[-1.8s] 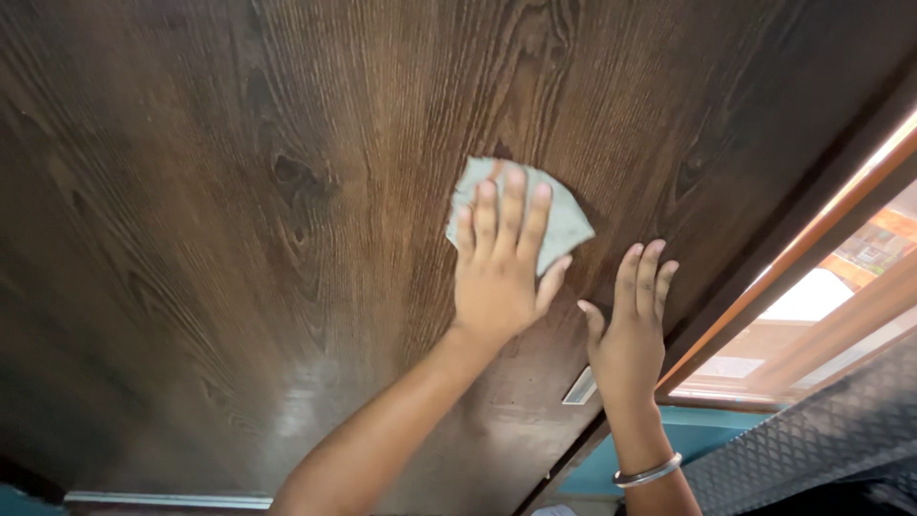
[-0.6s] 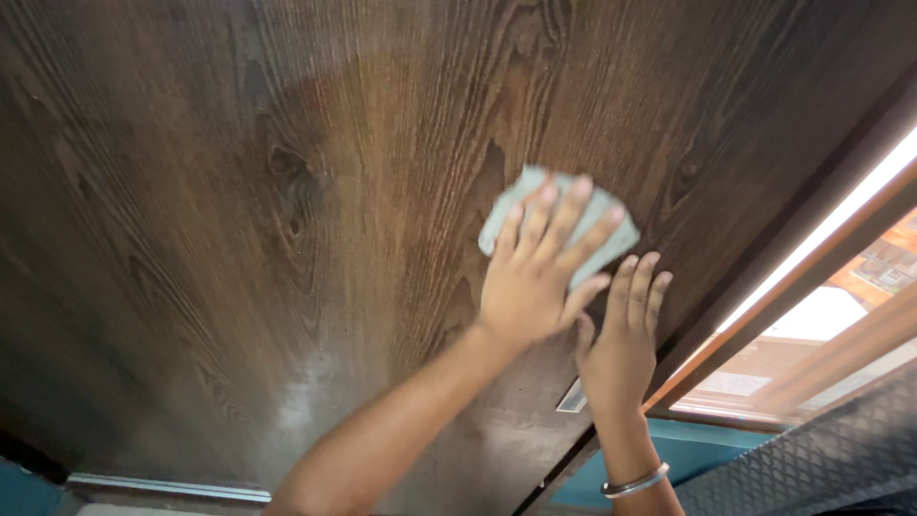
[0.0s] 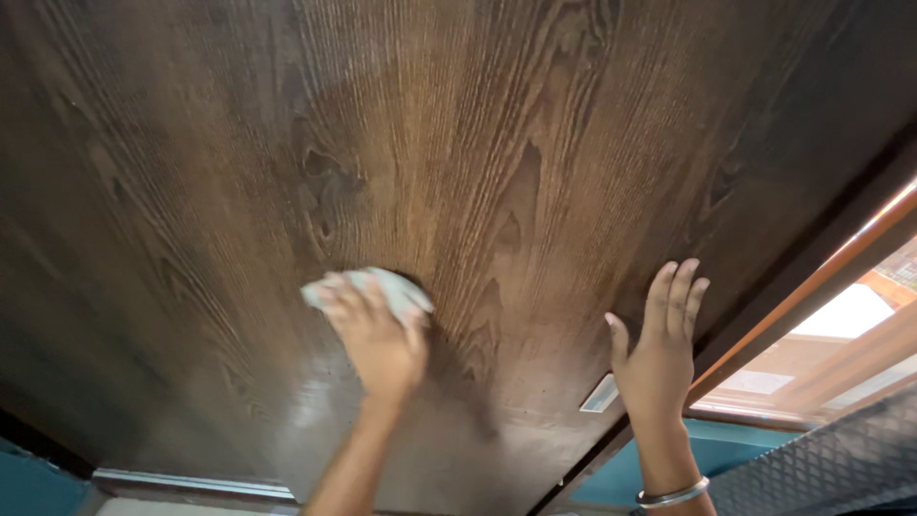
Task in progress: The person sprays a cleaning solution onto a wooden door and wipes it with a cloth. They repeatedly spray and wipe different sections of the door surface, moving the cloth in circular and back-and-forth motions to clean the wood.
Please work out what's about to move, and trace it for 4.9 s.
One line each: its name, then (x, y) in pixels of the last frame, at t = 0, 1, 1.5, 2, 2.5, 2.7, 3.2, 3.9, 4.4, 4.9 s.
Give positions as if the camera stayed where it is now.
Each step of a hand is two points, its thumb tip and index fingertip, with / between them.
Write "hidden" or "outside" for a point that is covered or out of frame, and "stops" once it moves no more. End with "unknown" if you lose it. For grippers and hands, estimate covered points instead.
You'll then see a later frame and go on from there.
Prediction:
pale grey-green cleaning cloth: (368, 297) (537, 260) (337, 235) (598, 152) (531, 327) (464, 326) (316, 178) (602, 237) (464, 311) (269, 256)
left hand: (415, 307)/(366, 271) (556, 304)/(583, 250) (392, 242)/(317, 204) (623, 205)/(640, 117) (540, 359)/(563, 316) (482, 361)/(484, 315) (369, 182)/(301, 137) (609, 275)/(653, 220) (473, 340)/(497, 299) (328, 266)/(255, 227)
right hand: (608, 316)/(671, 266) (620, 320)/(684, 271) (618, 320)/(681, 272) (617, 318)/(680, 273) (617, 331)/(678, 284) (613, 332)/(676, 285) (607, 325)/(670, 279) (616, 332)/(677, 288) (541, 335)/(564, 284) (514, 333)/(545, 272)

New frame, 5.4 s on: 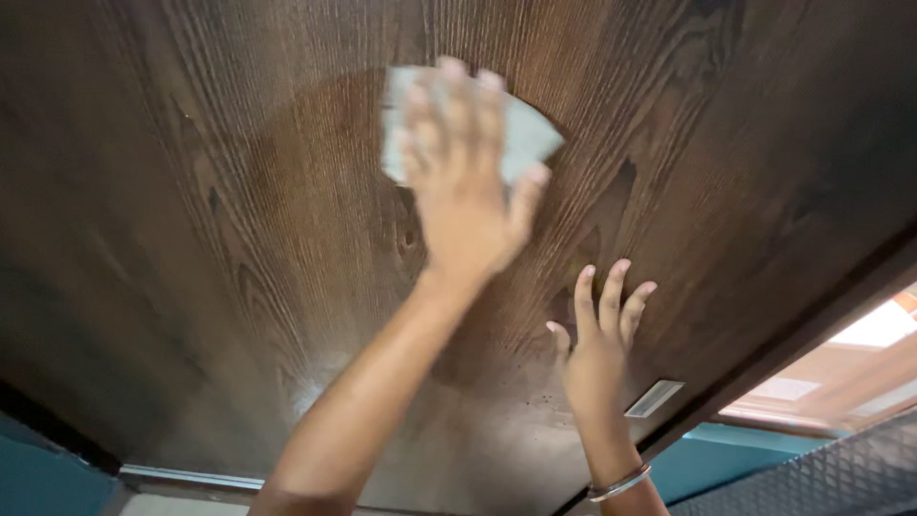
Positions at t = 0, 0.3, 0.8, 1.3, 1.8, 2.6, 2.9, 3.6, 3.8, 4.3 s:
pale grey-green cleaning cloth: (466, 129) (523, 231) (442, 291) (338, 287) (312, 271) (516, 263) (439, 305) (464, 185) (515, 239) (371, 240)
left hand: (540, 166)/(487, 83) (560, 270)/(559, 212) (469, 316)/(464, 274) (359, 308)/(340, 273) (343, 291)/(307, 247) (542, 300)/(549, 246) (459, 327)/(457, 284) (489, 218)/(482, 151) (525, 270)/(550, 216) (400, 265)/(384, 209)
right hand: (548, 324)/(583, 270) (545, 324)/(580, 272) (543, 331)/(576, 275) (525, 342)/(569, 289) (543, 326)/(588, 264) (545, 327)/(580, 264) (542, 330)/(583, 268) (550, 329)/(587, 270) (550, 330)/(586, 271) (550, 300)/(591, 243)

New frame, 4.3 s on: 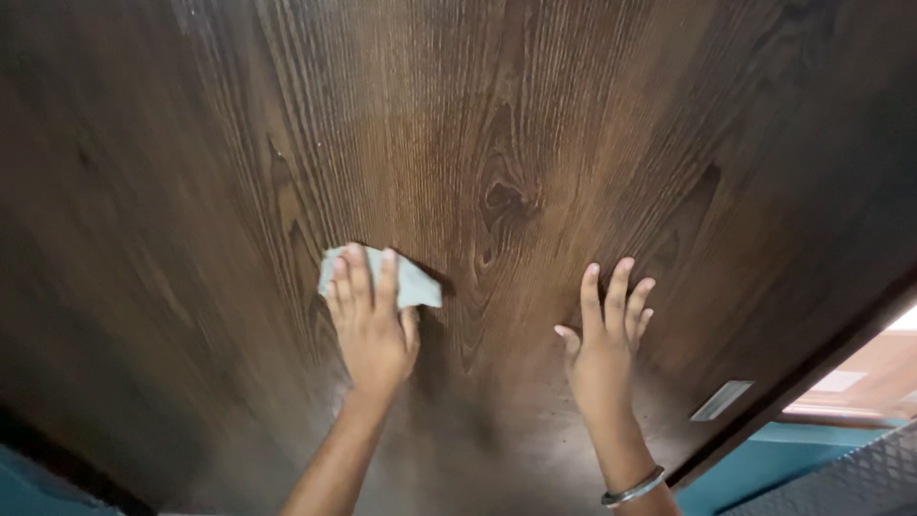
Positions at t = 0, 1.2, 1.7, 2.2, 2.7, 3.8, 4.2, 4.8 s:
pale grey-green cleaning cloth: (377, 280) (394, 280) (375, 237) (460, 199) (446, 216) (504, 211) (458, 282) (527, 226)
left hand: (406, 302)/(387, 249) (412, 304)/(403, 253) (413, 259)/(368, 198) (482, 228)/(464, 167) (472, 249)/(455, 193) (521, 253)/(525, 190) (474, 308)/(473, 260) (536, 260)/(543, 205)
right hand: (556, 328)/(589, 268) (562, 312)/(601, 258) (568, 308)/(607, 256) (581, 312)/(620, 262) (585, 315)/(623, 264) (588, 326)/(623, 271) (595, 286)/(628, 223) (607, 266)/(644, 201)

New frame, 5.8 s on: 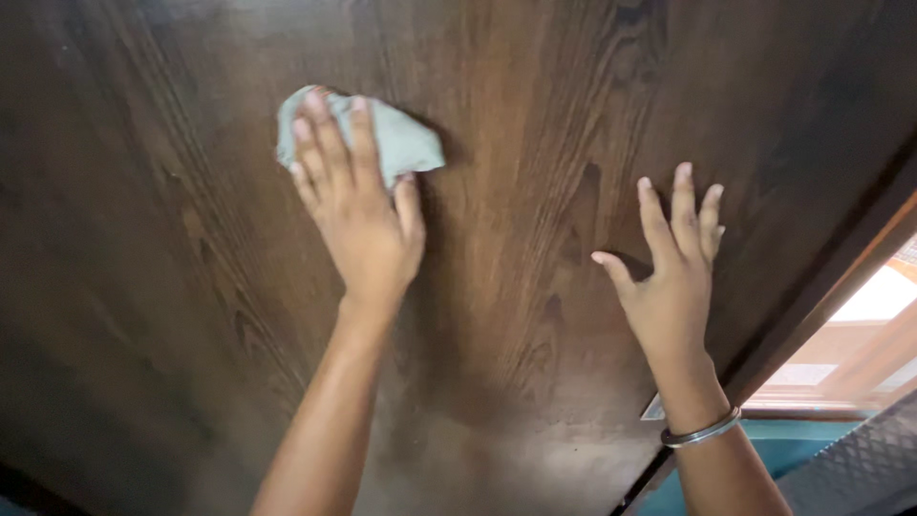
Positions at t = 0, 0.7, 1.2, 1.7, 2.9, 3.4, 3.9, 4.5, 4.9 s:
pale grey-green cleaning cloth: (355, 140) (461, 225) (476, 299) (491, 333) (547, 340) (458, 274) (625, 218) (563, 353) (455, 339)
left hand: (406, 179)/(358, 104) (497, 266)/(468, 201) (513, 324)/(487, 270) (520, 358)/(498, 306) (569, 359)/(546, 317) (495, 282)/(446, 250) (659, 252)/(646, 191) (576, 375)/(575, 330) (486, 352)/(448, 315)
right hand: (591, 259)/(641, 185) (617, 328)/(652, 261) (630, 363)/(664, 304) (685, 356)/(726, 288) (704, 330)/(731, 266) (709, 336)/(738, 275) (655, 321)/(672, 266) (649, 334)/(671, 273) (654, 338)/(681, 275)

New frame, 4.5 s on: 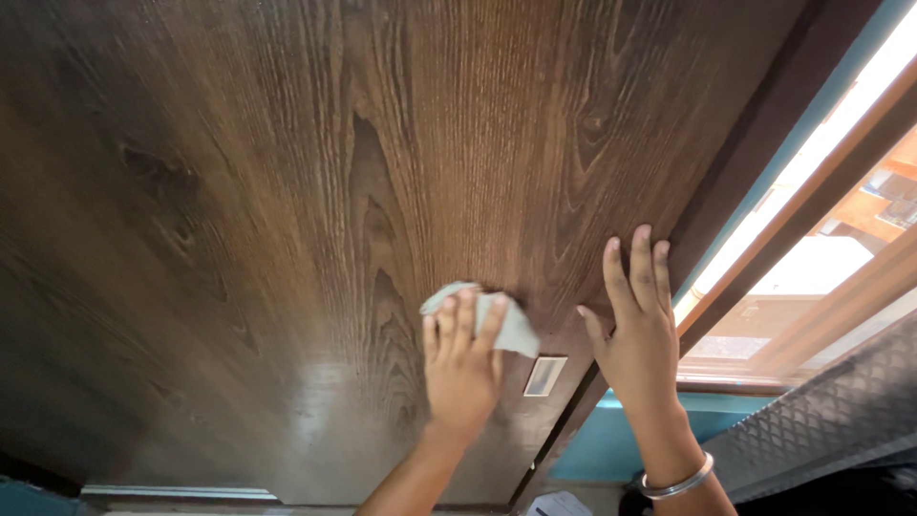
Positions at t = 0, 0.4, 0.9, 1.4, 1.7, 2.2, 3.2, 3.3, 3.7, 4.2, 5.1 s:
pale grey-green cleaning cloth: (481, 320) (353, 296) (304, 166) (469, 146) (530, 212) (514, 304) (310, 271) (300, 247) (388, 167) (529, 257) (575, 284)
left hand: (495, 345)/(496, 296) (391, 313)/(344, 268) (356, 193)/(296, 128) (514, 198)/(486, 113) (556, 254)/(559, 185) (529, 337)/(535, 285) (358, 294)/(297, 239) (353, 270)/(285, 212) (449, 199)/(383, 126) (548, 301)/(553, 237) (558, 298)/(561, 261)
right hand: (578, 310)/(612, 241) (584, 313)/(624, 244) (587, 314)/(628, 249) (585, 309)/(622, 243) (581, 311)/(620, 244) (582, 318)/(618, 251) (550, 293)/(632, 222) (548, 294)/(627, 224) (547, 307)/(607, 239) (555, 317)/(599, 252) (552, 351)/(588, 294)

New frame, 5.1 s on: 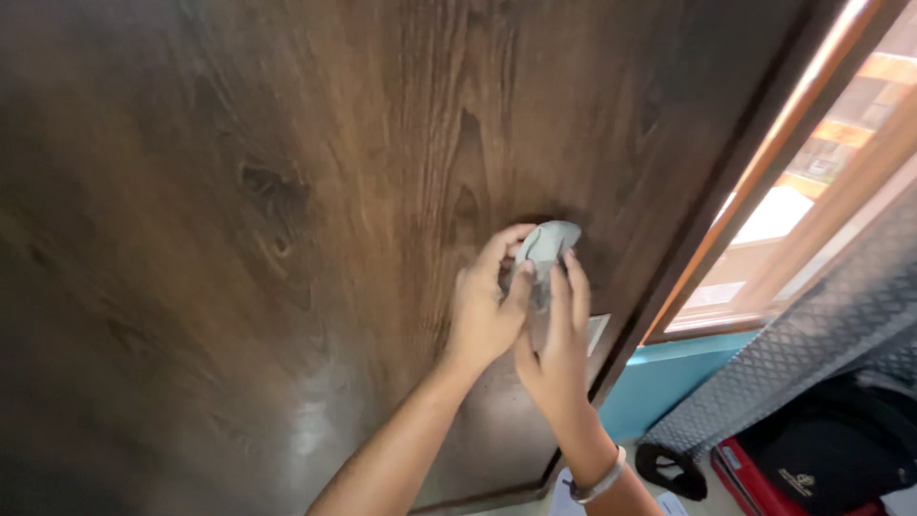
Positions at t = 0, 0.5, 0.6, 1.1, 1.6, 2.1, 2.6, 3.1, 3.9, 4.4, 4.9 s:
pale grey-green cleaning cloth: (543, 255) (576, 261) (607, 247) (687, 269) (612, 255) (783, 195) (636, 309) (564, 265) (753, 201) (604, 285) (476, 233)
left hand: (528, 269)/(529, 234) (500, 263)/(482, 211) (500, 263)/(480, 215) (496, 264)/(473, 219) (496, 269)/(474, 223) unknown
right hand: (524, 320)/(555, 264) (515, 308)/(559, 256) (542, 292)/(594, 240) (617, 305)/(666, 267) (555, 317)/(581, 256) (691, 244)/(744, 195) (576, 351)/(615, 309) (519, 319)/(532, 266) (677, 233)/(724, 188) (543, 313)/(591, 275) (433, 293)/(442, 241)

